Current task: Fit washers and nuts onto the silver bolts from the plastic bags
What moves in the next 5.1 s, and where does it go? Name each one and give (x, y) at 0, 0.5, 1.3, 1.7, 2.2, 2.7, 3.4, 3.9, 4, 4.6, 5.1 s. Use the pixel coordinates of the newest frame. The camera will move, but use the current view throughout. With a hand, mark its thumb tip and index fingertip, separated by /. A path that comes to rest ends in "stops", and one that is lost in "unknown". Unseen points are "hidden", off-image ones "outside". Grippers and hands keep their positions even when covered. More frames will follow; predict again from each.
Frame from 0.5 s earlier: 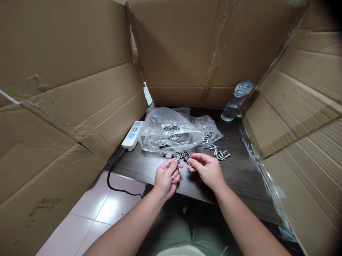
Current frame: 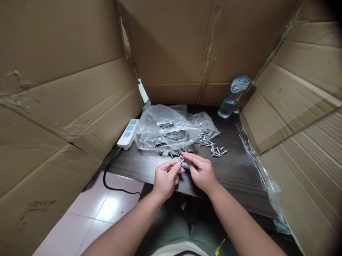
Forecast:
right hand: (188, 162)/(181, 157) (187, 161)/(181, 158) (186, 161)/(182, 161) (185, 156)/(183, 161) (183, 165)/(180, 160) (183, 161)/(182, 169) (186, 157)/(184, 169) (185, 158)/(183, 170) (185, 161)/(182, 160) stops

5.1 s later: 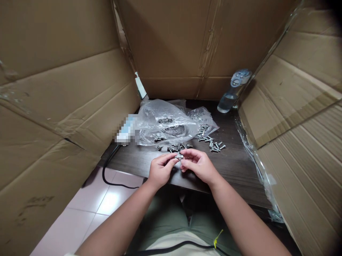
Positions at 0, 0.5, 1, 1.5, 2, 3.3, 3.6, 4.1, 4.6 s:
right hand: (182, 160)/(180, 154) (182, 160)/(181, 155) (184, 155)/(182, 155) (184, 153)/(182, 156) (185, 151)/(182, 160) (181, 161)/(181, 159) (183, 153)/(184, 165) (181, 158)/(182, 164) (181, 159)/(181, 162)

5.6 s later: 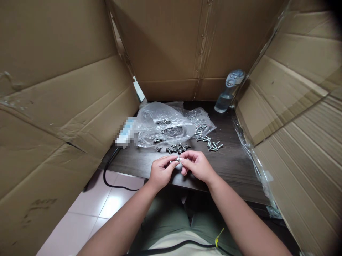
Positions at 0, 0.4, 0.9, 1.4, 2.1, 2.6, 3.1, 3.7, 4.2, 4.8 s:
right hand: (179, 159)/(180, 161) (179, 161)/(178, 158) (179, 158)/(178, 157) (181, 155)/(180, 162) (181, 153)/(181, 163) (179, 157)/(180, 163) stops

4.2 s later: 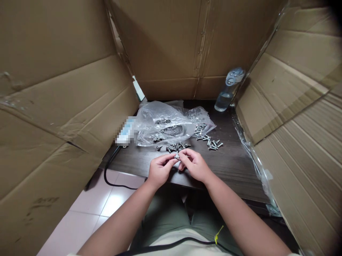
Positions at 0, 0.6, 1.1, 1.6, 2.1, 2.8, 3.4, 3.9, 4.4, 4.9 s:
right hand: (179, 155)/(179, 159) (179, 157)/(178, 161) (179, 155)/(179, 164) (179, 156)/(181, 167) (178, 160)/(179, 161) (179, 155)/(179, 164) (179, 155)/(179, 164) (176, 156)/(180, 168) (177, 159)/(176, 160) (179, 159)/(179, 166)

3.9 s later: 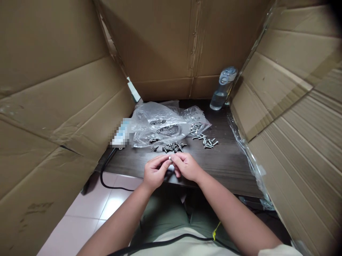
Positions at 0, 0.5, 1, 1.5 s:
small metal washer: (170, 159) (172, 159) (174, 160) (176, 163)
right hand: (172, 157)/(176, 168) (172, 160)/(172, 160) (175, 159)/(175, 166) (174, 156)/(178, 166)

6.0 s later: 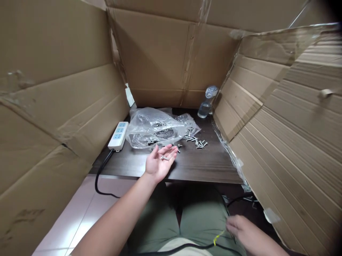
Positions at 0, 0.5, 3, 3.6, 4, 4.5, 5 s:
silver bolt: (165, 158) (166, 160) (159, 149) (166, 149) (162, 148) (159, 147) (157, 147)
small metal washer: hidden hidden (168, 136) (167, 147) (163, 148) (157, 149) (156, 148)
left hand: (158, 145)/(171, 146) (162, 147)/(173, 145) (161, 151)/(160, 149) (167, 150)/(166, 148) (162, 149)/(161, 147) (158, 149)/(157, 146) (157, 149)/(156, 147)
right hand: (227, 217)/(236, 230) (169, 161)/(165, 159) (167, 139)/(166, 138) (169, 147)/(167, 145) (167, 152)/(160, 152) (156, 133)/(157, 133) (156, 137)/(155, 136)

